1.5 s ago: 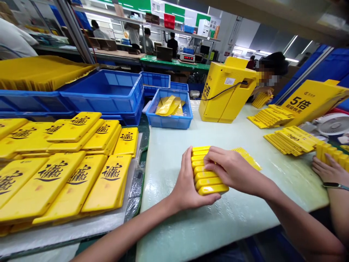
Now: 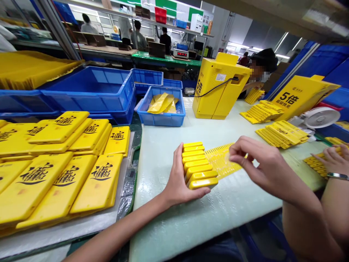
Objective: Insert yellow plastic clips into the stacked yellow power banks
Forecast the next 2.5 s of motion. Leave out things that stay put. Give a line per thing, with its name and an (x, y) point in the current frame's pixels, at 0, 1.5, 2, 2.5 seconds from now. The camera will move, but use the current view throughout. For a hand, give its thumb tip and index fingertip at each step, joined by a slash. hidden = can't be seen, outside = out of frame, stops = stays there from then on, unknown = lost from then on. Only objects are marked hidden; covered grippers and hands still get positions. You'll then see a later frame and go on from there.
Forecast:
stack of yellow power banks: (198, 167) (204, 179) (200, 176) (196, 173)
left hand: (210, 193)/(182, 143) (206, 190)/(188, 158) unknown
right hand: (228, 157)/(230, 164) (180, 149)/(179, 144) (175, 102)/(176, 98) (195, 132)/(181, 117)

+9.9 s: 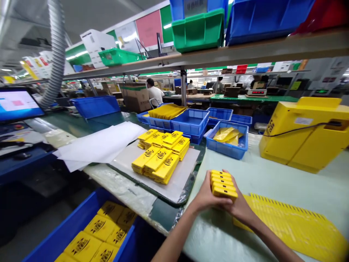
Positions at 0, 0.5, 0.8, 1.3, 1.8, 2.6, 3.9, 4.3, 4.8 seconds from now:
stack of yellow power banks: (222, 186) (221, 188) (220, 186) (223, 185) (222, 184) (228, 182) (230, 185) (233, 188) (235, 188)
pair of yellow power banks: (172, 138) (185, 148) (194, 155) (210, 168) (219, 168) (224, 169) hidden hidden hidden
bunch of thin yellow plastic clips: hidden hidden hidden hidden hidden hidden (260, 183) (242, 168) (239, 170)
right hand: (214, 203)/(220, 169) (212, 200)/(218, 175) (211, 199)/(217, 174) (214, 196)/(221, 169) (215, 201)/(225, 164) (231, 209)/(233, 168) (259, 179)/(264, 183) (234, 160)/(238, 167) (232, 160)/(240, 169)

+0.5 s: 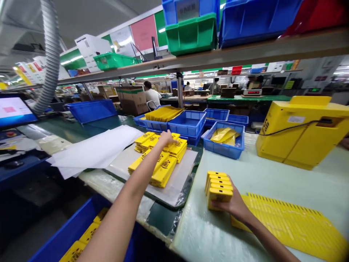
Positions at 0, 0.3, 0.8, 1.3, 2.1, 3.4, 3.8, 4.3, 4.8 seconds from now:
stack of yellow power banks: (219, 189) (218, 187) (220, 187) (220, 186) (225, 183) (228, 186) (231, 189) stops
pair of yellow power banks: (182, 151) (191, 157) (208, 169) (217, 169) (222, 170) hidden hidden hidden hidden
bunch of thin yellow plastic clips: hidden hidden hidden hidden hidden (257, 183) (239, 169) (236, 171) (237, 175)
right hand: (210, 203)/(216, 176) (209, 201)/(214, 175) (212, 198)/(219, 171) (213, 203)/(223, 165) (230, 211)/(230, 168) (256, 179)/(261, 183) (230, 161)/(235, 167) (228, 160)/(237, 169) (230, 164)/(235, 170)

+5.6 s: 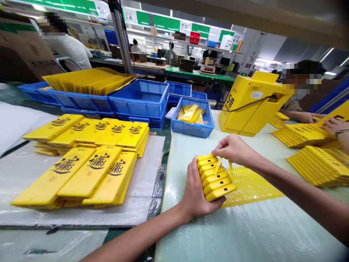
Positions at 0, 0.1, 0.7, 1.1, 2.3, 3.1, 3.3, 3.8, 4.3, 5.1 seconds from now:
bunch of thin yellow plastic clips: (219, 164) (221, 164) (225, 163) (229, 169) (228, 159) (212, 164) (213, 164) hidden hidden hidden
left hand: (225, 201)/(197, 158) (225, 201)/(197, 158) (226, 201)/(198, 158) (227, 201)/(198, 158) (227, 201)/(198, 158) (225, 201)/(198, 157) (224, 200)/(198, 158) (223, 198)/(198, 156) stops
right hand: (212, 154)/(216, 157) (213, 154)/(219, 156) (206, 151)/(212, 151) (206, 152)/(214, 151) (222, 154)/(224, 150) (217, 162)/(218, 155) (219, 162)/(221, 155) (221, 152)/(226, 153) (229, 172)/(227, 169) (239, 164)/(240, 169)

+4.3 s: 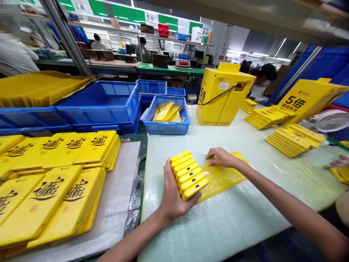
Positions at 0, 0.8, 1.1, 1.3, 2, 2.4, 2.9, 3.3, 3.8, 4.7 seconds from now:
bunch of thin yellow plastic clips: hidden (214, 158) (214, 152) (197, 167) (209, 178) (206, 165) (216, 190) (219, 190) (221, 191) (232, 189)
left hand: (199, 192)/(171, 159) (200, 194)/(171, 159) (202, 195)/(172, 159) stops
right hand: (210, 165)/(208, 163) (215, 157)/(217, 161) (215, 149)/(220, 150) (193, 163)/(204, 161) (190, 170)/(197, 169) (196, 163)/(203, 157) (187, 171)/(194, 164) (190, 169)/(197, 164) (190, 171)/(195, 165) (198, 169)/(201, 171)

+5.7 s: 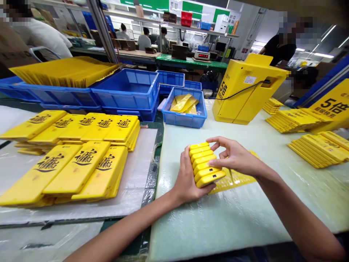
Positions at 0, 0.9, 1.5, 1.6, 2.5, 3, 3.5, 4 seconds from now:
bunch of thin yellow plastic clips: (230, 173) (217, 166) (209, 172) (209, 172) hidden hidden hidden hidden
thin yellow plastic clip: hidden hidden hidden hidden hidden hidden (227, 170) (212, 179)
right hand: (208, 162)/(206, 143) (222, 165)/(222, 163) (215, 168)/(214, 168) (215, 169)/(214, 169) (224, 146)/(223, 147) (227, 154)/(229, 155) (230, 164)/(236, 160) (220, 177)/(222, 175)

